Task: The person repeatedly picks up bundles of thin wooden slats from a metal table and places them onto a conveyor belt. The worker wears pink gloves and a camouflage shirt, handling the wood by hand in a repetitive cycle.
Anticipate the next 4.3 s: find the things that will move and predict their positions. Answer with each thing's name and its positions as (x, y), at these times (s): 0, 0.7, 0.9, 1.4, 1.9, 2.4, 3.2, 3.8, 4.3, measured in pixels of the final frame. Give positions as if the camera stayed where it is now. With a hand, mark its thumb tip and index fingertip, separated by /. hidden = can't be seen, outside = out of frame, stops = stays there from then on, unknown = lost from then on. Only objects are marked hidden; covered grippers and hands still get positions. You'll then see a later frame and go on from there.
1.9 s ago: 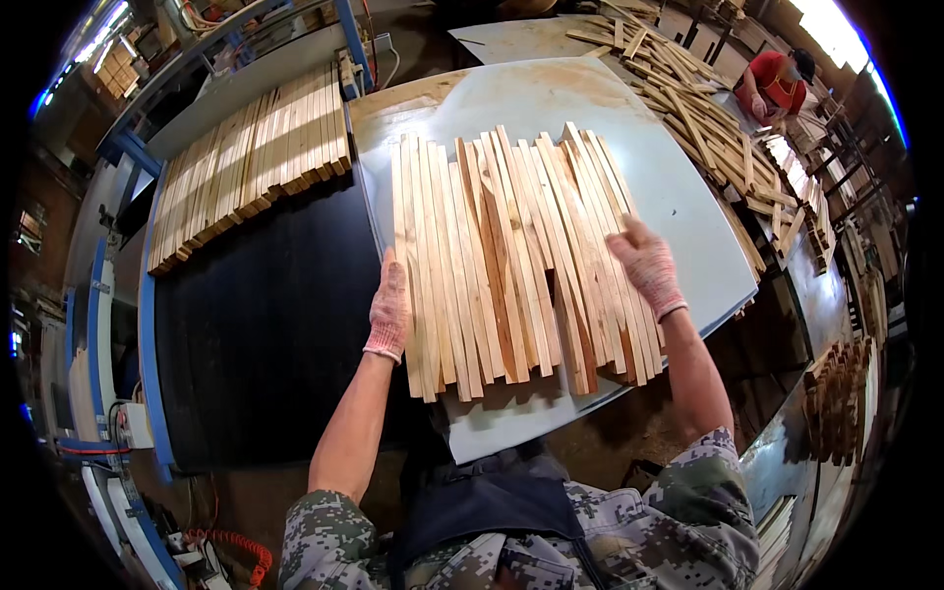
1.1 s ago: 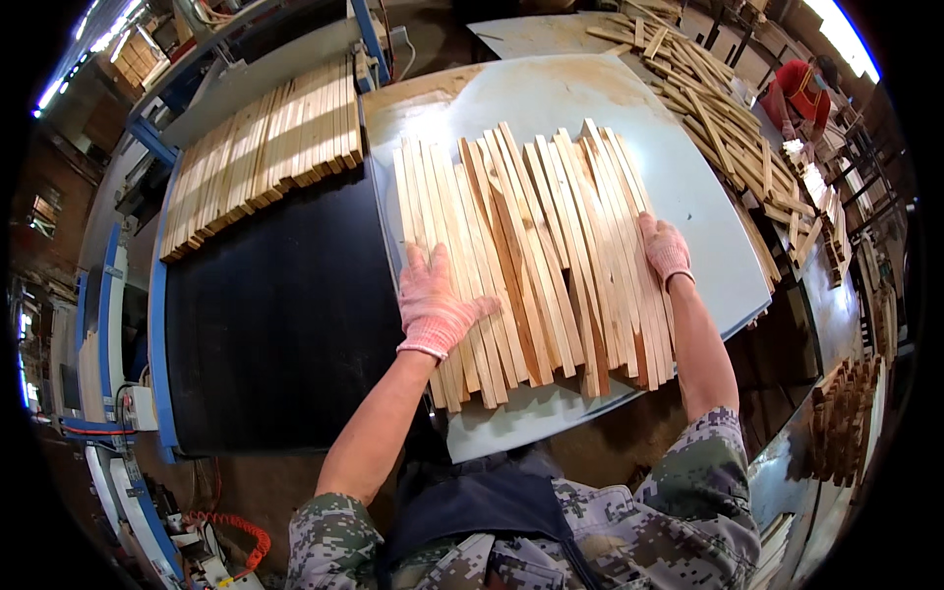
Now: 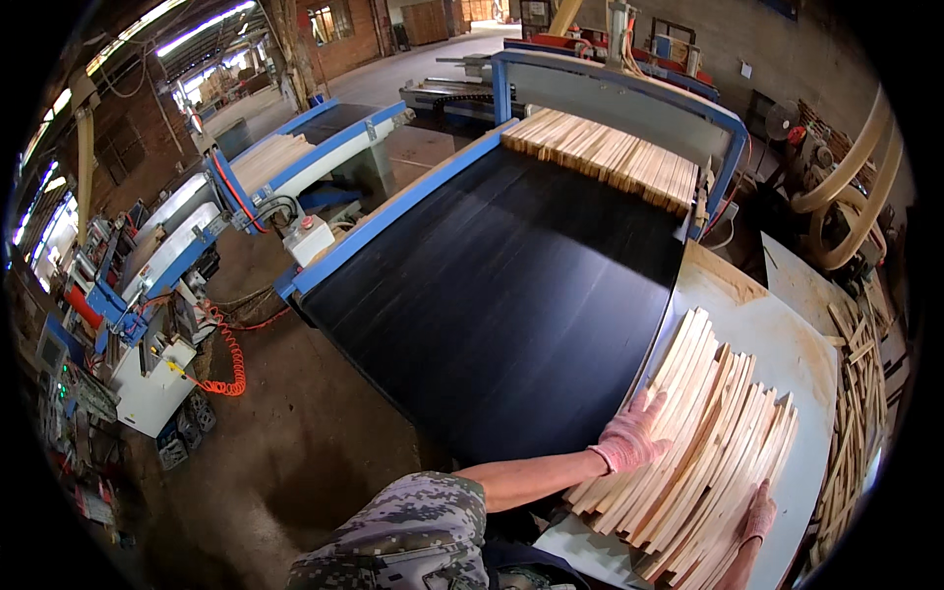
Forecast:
bundle of pale and brown wooden slats: (693, 450) (505, 337) (448, 287) (456, 276) hidden hidden hidden hidden hidden
left hand: (663, 444)/(657, 389) (451, 302)/(443, 266) (404, 272)/(393, 244) (407, 247)/(403, 226) outside outside outside outside outside
right hand: (768, 479)/(754, 502) (580, 377)/(585, 393) (498, 312)/(508, 325) (463, 334)/(497, 325) (409, 580)/(414, 577) outside outside outside outside

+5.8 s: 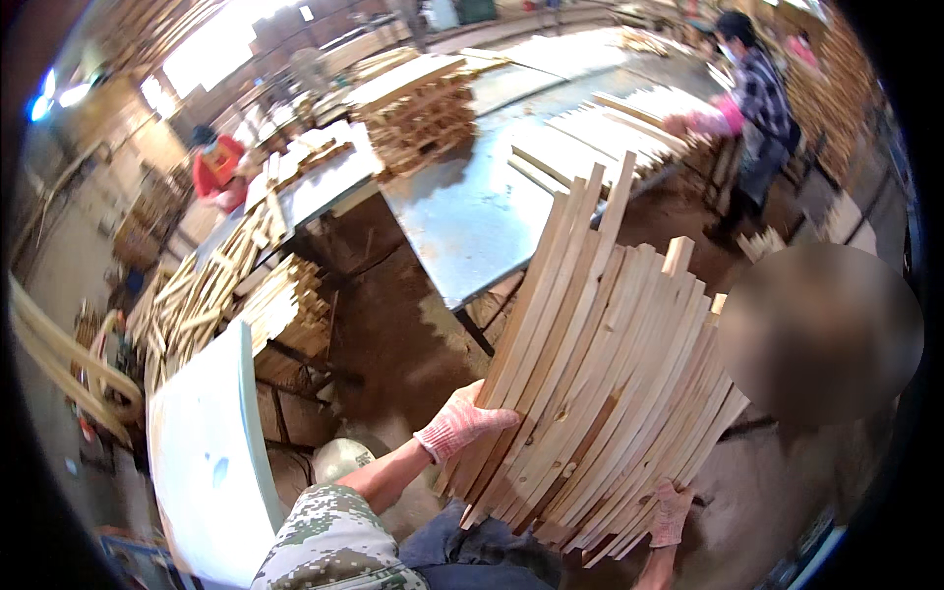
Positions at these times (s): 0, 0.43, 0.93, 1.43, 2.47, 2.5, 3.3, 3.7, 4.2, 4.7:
wide bundle of pale wooden slats: (597, 376) (354, 413) (258, 552) outside outside outside outside outside outside outside
small bunch of wooden slats: hidden hidden hidden hidden (237, 564) (235, 557) (215, 542) (215, 542) (223, 538) (230, 545)
left hand: (518, 420)/(513, 393) (333, 494)/(324, 471) outside outside outside outside unknown
right hand: (666, 478)/(672, 468) (514, 421)/(519, 394) (288, 510)/(287, 496) (243, 568)/(243, 560) (228, 574)/(205, 555) (226, 567)/(202, 549) (251, 588)/(242, 571) (246, 568)/(226, 562) (244, 553)/(225, 541) outside

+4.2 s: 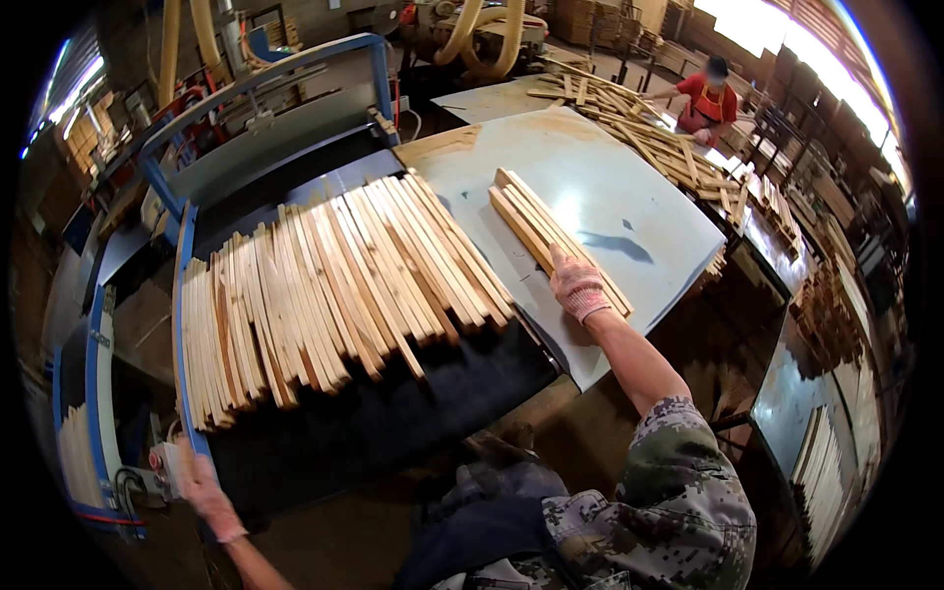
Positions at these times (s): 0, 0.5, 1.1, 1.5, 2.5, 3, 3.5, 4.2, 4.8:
left hand: (198, 457)/(185, 441) (489, 468)/(492, 459) (609, 447)/(604, 441) (690, 441)/(683, 436) (736, 330)/(725, 332) (739, 306)/(727, 309) (769, 288)/(760, 291) (775, 230)/(767, 231) (781, 227)/(775, 221)
right hand: (558, 275)/(558, 249) (542, 412)/(537, 390) (607, 505)/(606, 510) (648, 495)/(645, 497) (712, 417)/(715, 419) (706, 396)/(699, 401) (764, 306)/(760, 310) (776, 251)/(774, 256) (781, 240)/(786, 243)

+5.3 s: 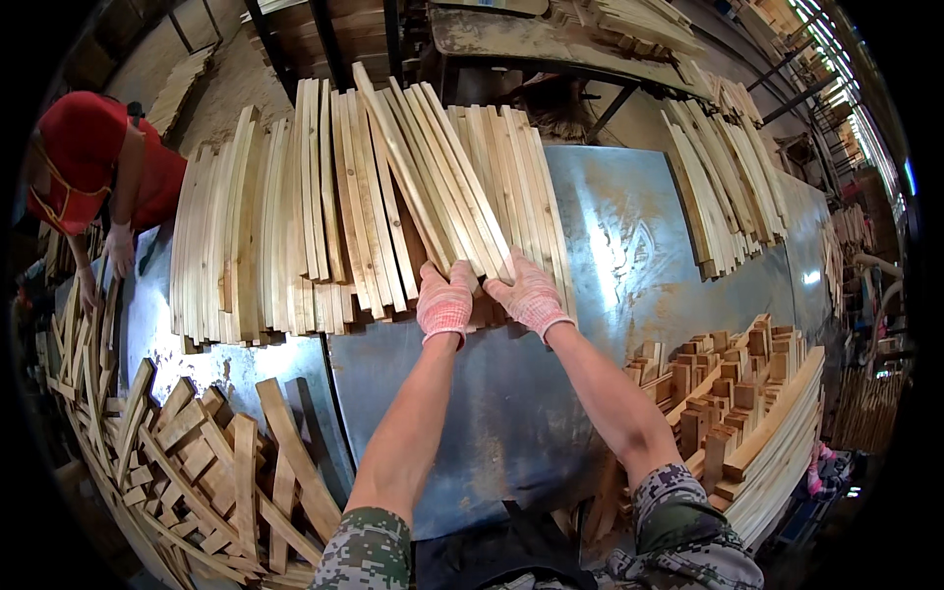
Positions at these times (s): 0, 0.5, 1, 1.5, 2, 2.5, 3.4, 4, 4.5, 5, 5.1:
narrow bundle of pale wooden slats: (440, 180) (439, 178) (446, 191) (439, 186) (486, 365) (470, 490) (457, 585) outside outside outside outside
left hand: (460, 263)/(427, 263) (457, 340)/(432, 308) (342, 253)/(295, 218) (327, 275)/(287, 247) (440, 534)/(390, 512) (489, 541)/(449, 524) outside outside outside outside outside
right hand: (490, 284)/(519, 249) (459, 276)/(477, 243) (487, 245)/(512, 220) (450, 271)/(480, 212) (500, 455)/(531, 399) (509, 524)/(536, 481) (495, 557)/(495, 547) outside outside outside outside

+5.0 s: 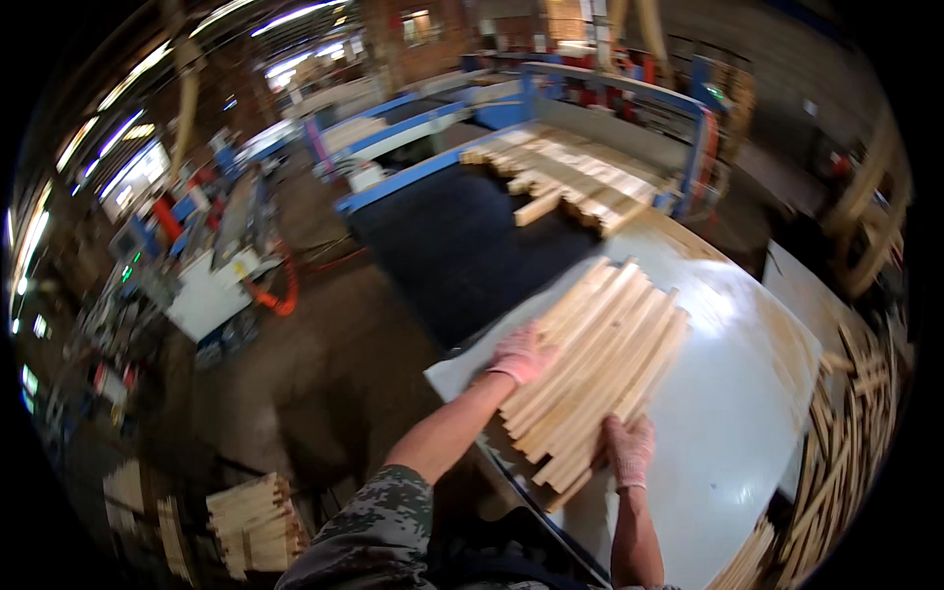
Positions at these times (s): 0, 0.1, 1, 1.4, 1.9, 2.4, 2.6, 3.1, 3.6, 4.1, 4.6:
left hand: (556, 350)/(531, 320) (564, 349)/(540, 318) (528, 374)/(537, 348) (526, 372)/(537, 348) (525, 371)/(535, 347) stops
right hand: (611, 420)/(627, 426) (622, 418)/(632, 423) (684, 364)/(712, 372) (684, 367)/(715, 374) (682, 365)/(713, 374) (679, 364)/(710, 374) (681, 364)/(711, 372) (678, 364)/(709, 372) (676, 365)/(707, 375) (665, 367)/(699, 376) (660, 365)/(694, 376)

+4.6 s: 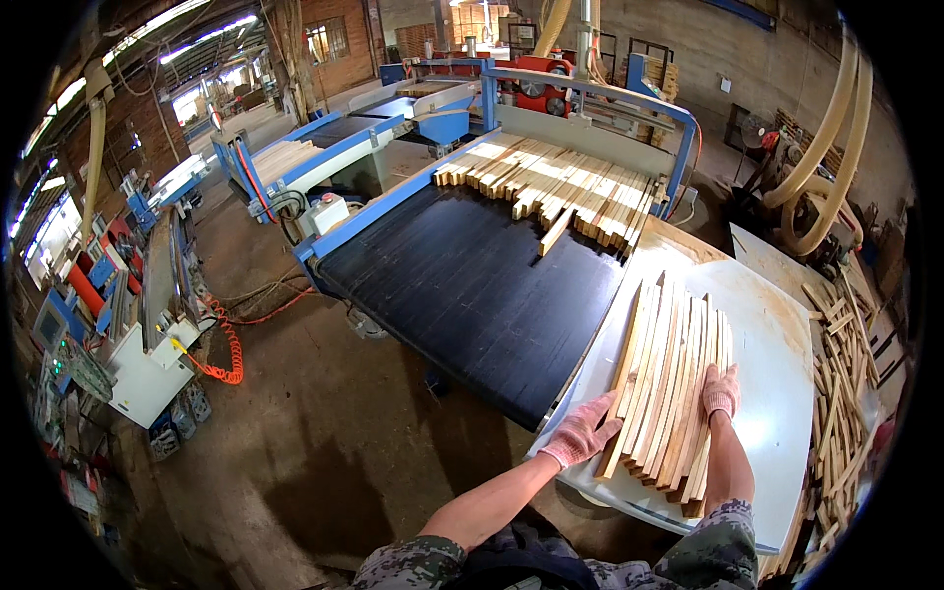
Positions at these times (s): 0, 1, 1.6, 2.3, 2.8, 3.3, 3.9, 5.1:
narrow bundle of pale wooden slats: (680, 398) (679, 398) (687, 387) (677, 372) (677, 372) (675, 376) (679, 382) (677, 383)

